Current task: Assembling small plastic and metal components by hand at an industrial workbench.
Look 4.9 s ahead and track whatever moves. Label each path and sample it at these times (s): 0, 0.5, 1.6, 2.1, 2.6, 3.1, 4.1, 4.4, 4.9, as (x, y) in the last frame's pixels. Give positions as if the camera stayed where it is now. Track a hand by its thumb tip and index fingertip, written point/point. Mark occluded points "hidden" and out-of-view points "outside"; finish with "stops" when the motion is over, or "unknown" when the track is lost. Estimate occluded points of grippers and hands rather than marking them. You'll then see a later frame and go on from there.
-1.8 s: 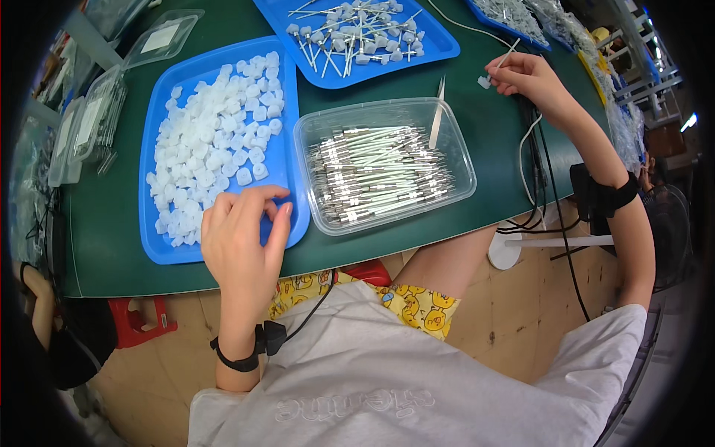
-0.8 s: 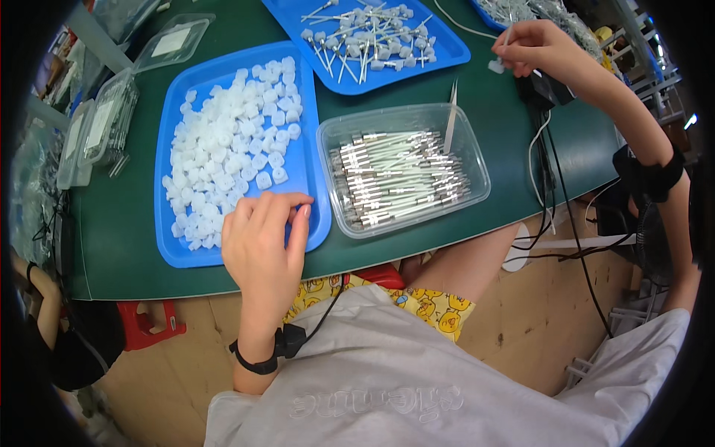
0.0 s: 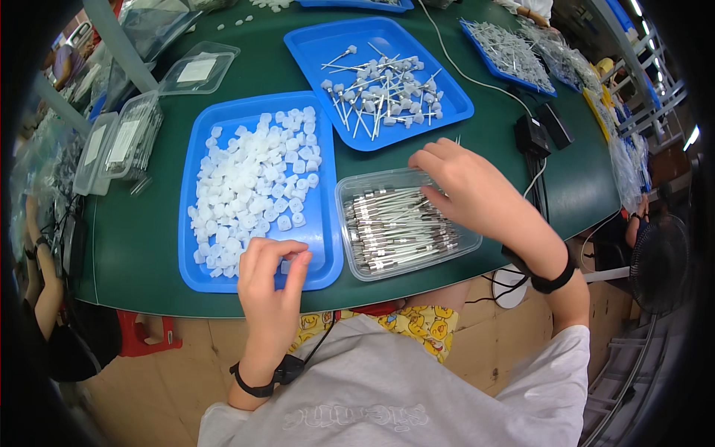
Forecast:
white rod with metal end: hidden (425, 200) (471, 325) (478, 357) (473, 371) (466, 392) (471, 386) (468, 381) (470, 387)
translucent white plastic cap: (285, 266) (305, 297) (391, 355) (392, 360) (381, 361) (386, 372) (389, 373) (390, 375) (395, 375)
left hand: (300, 255)/(297, 252) (302, 290)/(307, 279) (383, 375)/(387, 334) (381, 372)/(367, 354) (368, 373)/(383, 349) (372, 385)/(384, 354) (369, 380)/(400, 357) (368, 380)/(399, 358) (374, 379)/(402, 358)
right hand: (436, 189)/(424, 171) (446, 202)/(436, 194) (426, 349)/(452, 315) (416, 374)/(459, 345) (407, 378)/(448, 358) (409, 389)/(441, 385) (411, 390)/(443, 376) (409, 390)/(443, 369) (412, 391)/(449, 374)

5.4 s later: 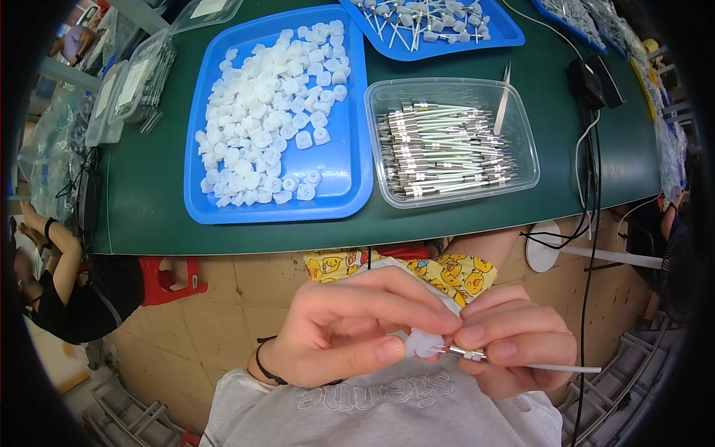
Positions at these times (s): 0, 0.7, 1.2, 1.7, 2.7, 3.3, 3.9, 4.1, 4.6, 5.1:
white rod with metal end: (523, 364) (512, 381) (509, 378) (513, 367) (484, 271) (469, 280) (471, 263) (477, 262) (482, 264) (524, 185)
translucent white plastic cap: (425, 343) (424, 341) (423, 333) (435, 339) (449, 320) (456, 340) (445, 313) (450, 313) (430, 317) (465, 220)
left hand: (395, 346)/(438, 322) (397, 350)/(436, 324) (416, 347)/(432, 305) (436, 371)/(441, 306) (432, 347)/(433, 307) (432, 348)/(440, 331) (422, 314)/(431, 305) (420, 311)/(433, 302) (419, 318)/(427, 304) (370, 237)/(366, 222)
right hand: (445, 361)/(497, 348) (443, 365)/(487, 361) (431, 361)/(478, 353) (432, 360)/(465, 346) (470, 297)/(459, 280) (465, 304)/(449, 297) (465, 283)/(451, 273) (466, 283)/(454, 275) (442, 311)/(442, 288) (491, 211)/(480, 196)

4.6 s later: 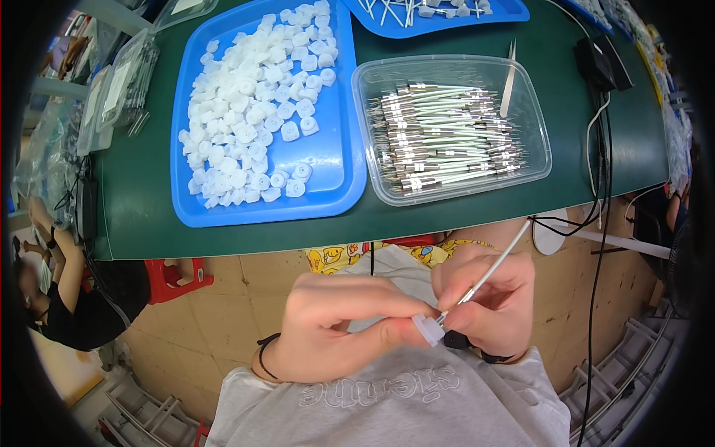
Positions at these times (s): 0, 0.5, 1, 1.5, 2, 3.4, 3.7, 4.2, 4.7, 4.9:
white rod with metal end: (487, 272) (538, 184) hidden hidden hidden hidden hidden hidden hidden hidden
translucent white plastic cap: (428, 329) (468, 223) hidden hidden hidden hidden hidden hidden hidden hidden
white rod with metal end: hidden hidden hidden hidden (465, 85) (568, 173) (555, 199) (560, 302) (543, 324) (544, 335)
translucent white plastic cap: hidden hidden hidden hidden hidden (288, 197) (392, 262) (411, 297) (430, 328) (440, 330)
handful of white plastic caps: hidden hidden hidden hidden (222, 115) (281, 237) (310, 260) (359, 296) (364, 308) (367, 318)
left hand: (417, 328)/(426, 313) (363, 238)/(358, 222) (284, 134)/(249, 97) (287, 113)/(256, 100) (239, 98)/(227, 95) (262, 173)/(319, 205) (353, 236)/(428, 254) (392, 300)/(417, 264) (427, 359)/(441, 305) (442, 367)/(440, 300)
right hand: (442, 322)/(441, 299) (499, 214)/(487, 194) outside (425, 133)/(431, 117) (445, 99)/(454, 88) (559, 162)/(520, 130) (572, 213)/(528, 192) (483, 339)/(510, 285) (474, 357)/(513, 303) (473, 366)/(504, 317)

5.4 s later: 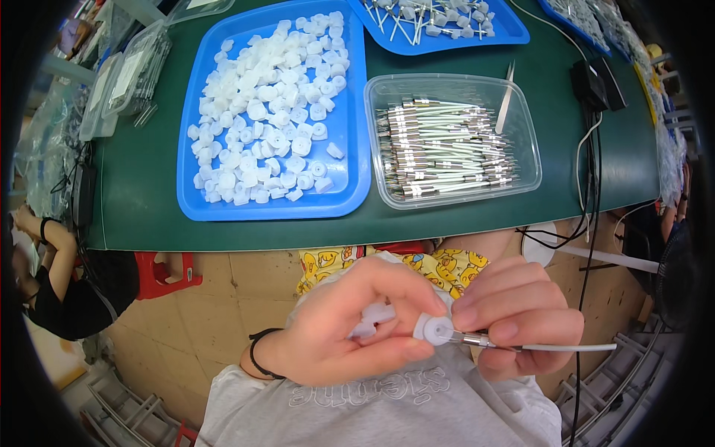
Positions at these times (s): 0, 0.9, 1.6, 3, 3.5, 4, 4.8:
white rod with metal end: (532, 346) (516, 383) (508, 396) (475, 253) (465, 254) (487, 248) (465, 286)
translucent white plastic cap: (433, 329) (421, 342) (420, 349) (441, 312) (439, 312) (439, 303) (426, 358)
left hand: (435, 355)/(426, 304) (420, 346)/(414, 322) (418, 357)/(419, 328) (429, 330)/(422, 311) (425, 316)/(434, 310) (435, 304)/(427, 293) (416, 355)/(423, 347)
right hand: (453, 366)/(490, 329) (443, 386)/(476, 350) (435, 391)/(466, 359) (467, 268)/(449, 275) (461, 269)/(445, 276) (464, 276)/(451, 266) (440, 331)/(427, 326)

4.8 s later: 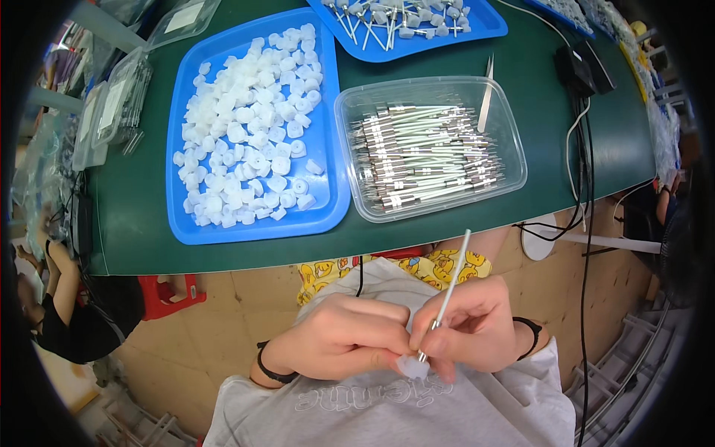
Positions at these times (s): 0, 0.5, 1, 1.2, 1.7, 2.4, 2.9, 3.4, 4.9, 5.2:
handful of white plastic caps: hidden (312, 290) (319, 291) (323, 291) (337, 318) (325, 331) (328, 323) (334, 315) (335, 320) (332, 323)
white rod with metal end: hidden hidden (452, 126) (495, 110) (494, 252) (503, 302) (499, 359) (502, 359) (502, 359) (499, 352)
translucent white plastic cap: hidden hidden hidden hidden (357, 278) (384, 317) (391, 324) (397, 318) (395, 330) (392, 333)
left hand: (405, 363)/(411, 355) (319, 260)/(352, 216) (331, 255)/(367, 229) (318, 252)/(362, 217) (347, 284)/(375, 227) (390, 343)/(395, 290) (384, 363)/(393, 302) (390, 356)/(401, 294) (401, 359)/(413, 300) (394, 361)/(409, 306)
right hand: (424, 340)/(411, 336) (504, 48)/outside (486, 138)/(469, 123) (515, 123)/(499, 104) (449, 305)/(458, 256) (442, 326)/(468, 291) (427, 343)/(438, 330) (428, 349)/(433, 329) (424, 338)/(442, 333) (430, 338)/(439, 331)

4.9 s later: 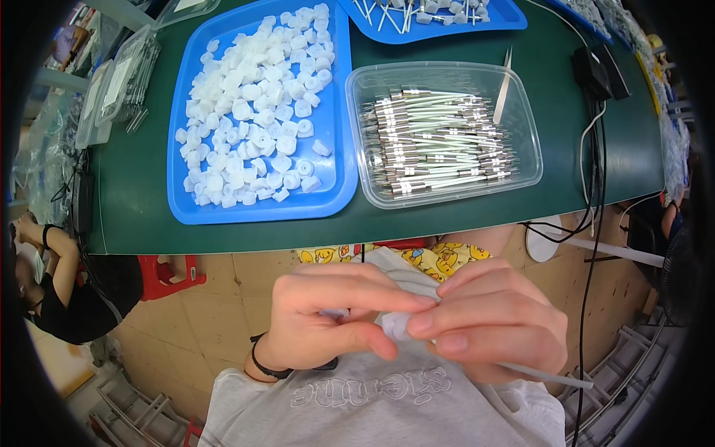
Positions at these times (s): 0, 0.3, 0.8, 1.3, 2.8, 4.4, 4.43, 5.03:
handful of white plastic caps: (334, 312) (331, 315) (334, 313) (333, 313) (338, 321) (338, 326) (338, 326) (332, 335)
white rod with metal end: (509, 365) (507, 357) (510, 354) (507, 354) (512, 351) (505, 374) (504, 375) (497, 369)
translucent white plastic cap: (397, 326) (394, 329) (397, 327) (393, 326) (399, 338) (394, 345) (394, 345) (403, 346)
left hand: (401, 357)/(418, 295) (394, 359)/(414, 301) (401, 356)/(416, 301) (402, 360)/(412, 296) (401, 368)/(415, 310) (392, 378)/(410, 318) (393, 378)/(410, 317) (406, 374)/(419, 314)
right hand: (428, 337)/(450, 335) (435, 337)/(446, 332) (435, 333)/(447, 329) (440, 334)/(449, 329) (452, 364)/(444, 343) (438, 362)/(436, 357) (436, 362)/(435, 356) (428, 361)/(437, 352)

